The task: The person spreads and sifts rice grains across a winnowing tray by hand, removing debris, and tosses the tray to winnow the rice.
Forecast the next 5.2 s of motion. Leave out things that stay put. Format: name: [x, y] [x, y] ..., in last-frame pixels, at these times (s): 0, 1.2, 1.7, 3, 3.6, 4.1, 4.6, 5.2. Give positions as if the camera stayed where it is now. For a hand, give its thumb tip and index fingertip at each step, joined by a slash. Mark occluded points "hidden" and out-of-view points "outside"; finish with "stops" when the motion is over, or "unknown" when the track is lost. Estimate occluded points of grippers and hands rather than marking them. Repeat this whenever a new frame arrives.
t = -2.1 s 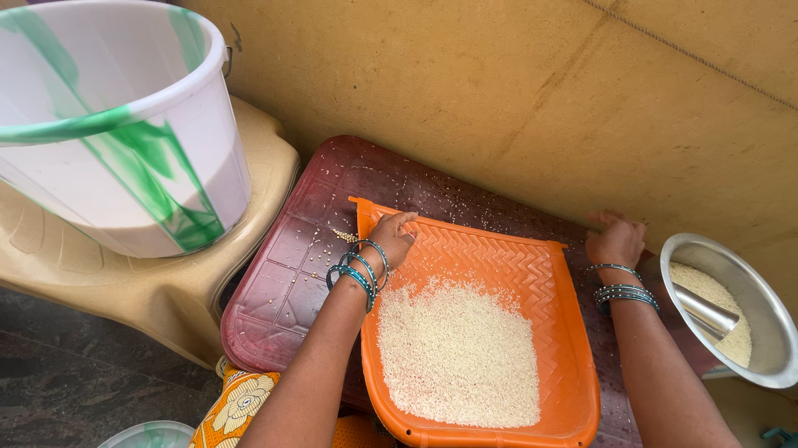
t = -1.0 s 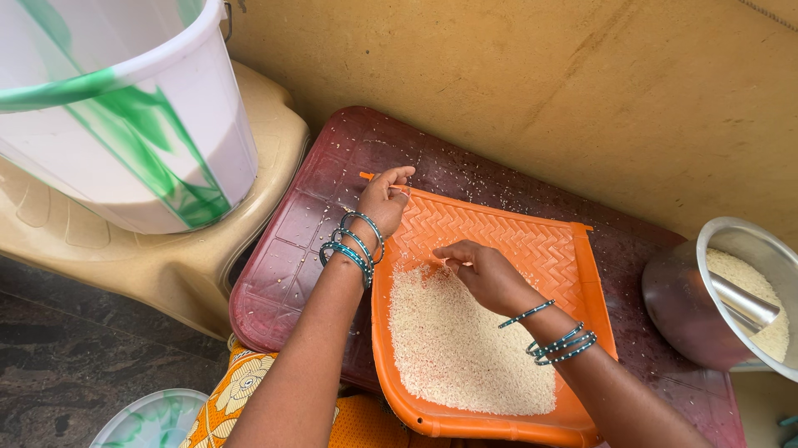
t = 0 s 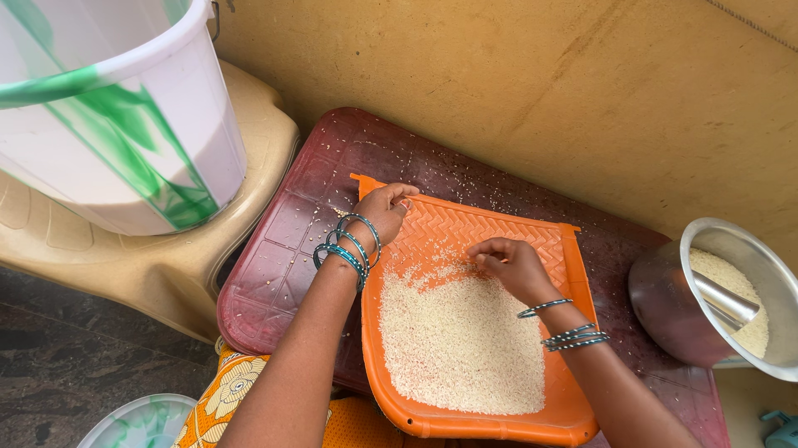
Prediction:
orange plastic winnowing tray: [474, 314] [474, 314] [474, 314] [474, 314] [474, 314] [481, 314] [521, 345] [507, 330]
heap of white rice grains: [461, 342] [459, 341] [465, 339] [464, 338] [464, 338] [458, 334] [488, 358] [458, 345]
left hand: [407, 203]/[415, 193] [410, 203]/[415, 196] [410, 210]/[413, 201] [413, 211]/[417, 202] [412, 214]/[414, 207] [416, 207]/[422, 200] [425, 217]/[435, 211] [483, 277]/[479, 262]
right hand: [477, 260]/[471, 256] [424, 255]/[438, 257] [498, 244]/[495, 244] [504, 242]/[481, 227] [528, 237]/[499, 219] [571, 302]/[570, 280] [619, 312]/[630, 291] [576, 323]/[561, 314]

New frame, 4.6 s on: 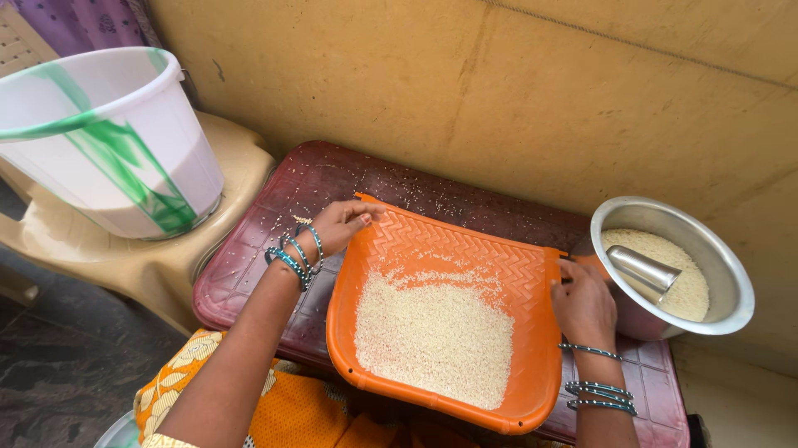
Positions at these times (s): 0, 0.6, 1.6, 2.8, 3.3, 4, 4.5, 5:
orange plastic winnowing tray: [449, 317] [439, 304] stops
heap of white rice grains: [434, 339] [422, 337] [425, 328] [427, 319] [426, 322] [419, 319] [428, 307] [422, 307]
left hand: [369, 218]/[381, 212] [436, 270]/[438, 260] [413, 253]/[419, 246] [384, 229]/[393, 219] [438, 299]/[434, 263] [433, 279]/[428, 256] [456, 327]/[456, 315] [375, 239]/[378, 228]
right hand: [556, 287]/[566, 267] [519, 302]/[507, 297] [512, 285]/[505, 269] [521, 276]/[508, 265] [523, 280]/[518, 265] [530, 289]/[522, 275] [498, 336]/[488, 337] [518, 285]/[510, 265]

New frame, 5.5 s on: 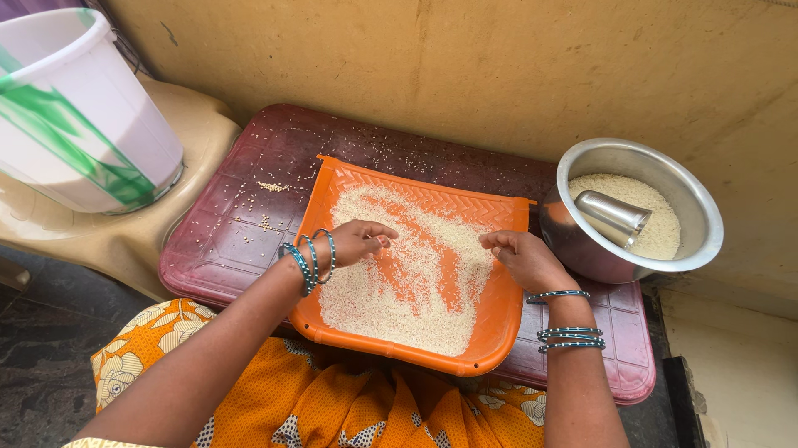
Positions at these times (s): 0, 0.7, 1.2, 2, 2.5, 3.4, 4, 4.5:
left hand: [388, 242]/[396, 237] [397, 218]/[400, 209] [413, 303]/[420, 314] [347, 219]/[361, 206] [364, 226]/[374, 219] [368, 215]/[374, 201] [376, 218]/[375, 202] [376, 209]/[372, 193]
right hand: [494, 250]/[485, 242] [493, 256]/[482, 248] [443, 315]/[429, 317] [469, 274]/[458, 275] [469, 260]/[462, 255] [468, 257]/[460, 249] [372, 271]/[372, 256] [486, 243]/[485, 231]

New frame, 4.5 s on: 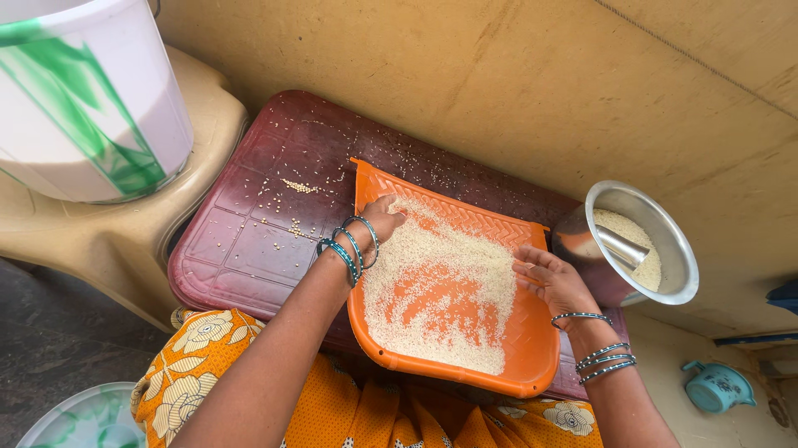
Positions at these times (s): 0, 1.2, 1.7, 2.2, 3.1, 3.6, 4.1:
heap of white rice grains: [440, 283] [442, 283] [448, 273] [445, 273] [446, 272] [446, 264] [448, 271]
left hand: [405, 218]/[394, 198] [405, 214]/[393, 198] [407, 221]/[401, 204] [417, 248]/[423, 241] [423, 261]/[421, 265] [423, 260]/[423, 261] [416, 222]/[417, 208]
right hand: [526, 266]/[519, 253] [528, 250]/[517, 242] [506, 317]/[485, 312] [520, 294]/[504, 279] [473, 295]/[456, 282] [416, 341]/[391, 332] [453, 324]/[430, 311]

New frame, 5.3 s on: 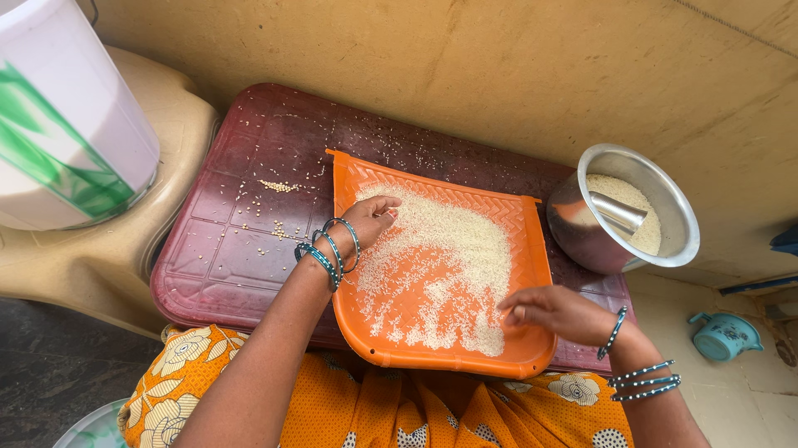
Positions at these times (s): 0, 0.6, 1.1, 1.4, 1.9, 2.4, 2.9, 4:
heap of white rice grains: [436, 258] [434, 254] [433, 253] [432, 251] [433, 242] stops
left hand: [396, 216]/[399, 204] [398, 220]/[403, 211] [398, 221]/[403, 212] [400, 224]/[405, 216] [415, 261]/[408, 278] [427, 320]/[419, 315] [395, 258]/[398, 254] [381, 251]/[392, 210]
right hand: [517, 312]/[503, 307] [489, 250]/[472, 238] [507, 326]/[493, 337] [508, 292]/[488, 293] [483, 257]/[467, 244] [465, 337]/[447, 339] [466, 289]/[464, 282] [376, 307]/[395, 226]

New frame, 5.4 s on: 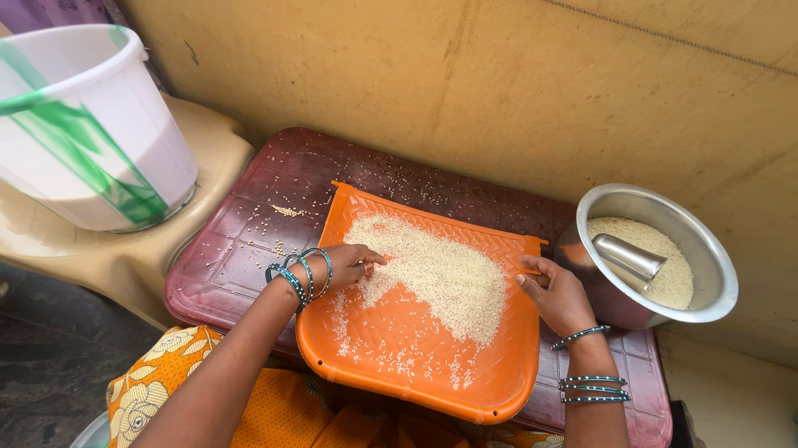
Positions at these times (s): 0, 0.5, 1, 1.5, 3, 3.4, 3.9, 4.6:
heap of white rice grains: [430, 274] [426, 277] [424, 278] [426, 279] [412, 276] stops
left hand: [366, 270]/[383, 264] [451, 269]/[468, 261] [359, 296]/[369, 296] [393, 288]/[401, 278] [436, 291]/[458, 292] [428, 279]/[452, 287] [436, 290]/[453, 298] [439, 287]/[449, 289]
right hand: [516, 280]/[520, 261] [519, 279]/[527, 262] [514, 278]/[523, 261] [509, 279]/[517, 262] [504, 285]/[511, 270] stops

